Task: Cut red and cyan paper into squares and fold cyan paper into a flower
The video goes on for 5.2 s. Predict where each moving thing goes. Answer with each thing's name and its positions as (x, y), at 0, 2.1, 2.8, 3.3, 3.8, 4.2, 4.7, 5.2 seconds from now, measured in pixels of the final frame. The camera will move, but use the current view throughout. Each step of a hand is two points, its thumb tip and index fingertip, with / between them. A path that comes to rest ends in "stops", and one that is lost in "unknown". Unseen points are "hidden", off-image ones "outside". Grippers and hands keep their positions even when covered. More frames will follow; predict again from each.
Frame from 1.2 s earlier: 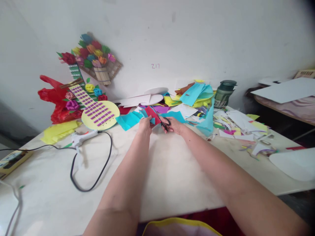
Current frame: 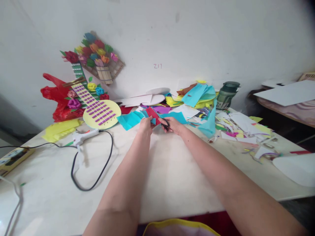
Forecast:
right hand: (158, 120)/(162, 124) (159, 120)/(161, 128) (158, 123)/(163, 128) (156, 126)/(162, 127) (158, 122)/(162, 127) stops

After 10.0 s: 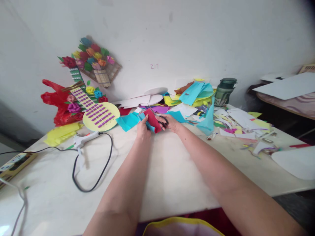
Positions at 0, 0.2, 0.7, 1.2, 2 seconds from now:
black-handled scissors: (160, 119) (160, 119) (161, 120) (159, 118) (169, 122)
right hand: (156, 117)/(159, 122) (155, 117)/(159, 122) (155, 117)/(158, 121) (156, 117)/(158, 121) (169, 123)/(172, 120)

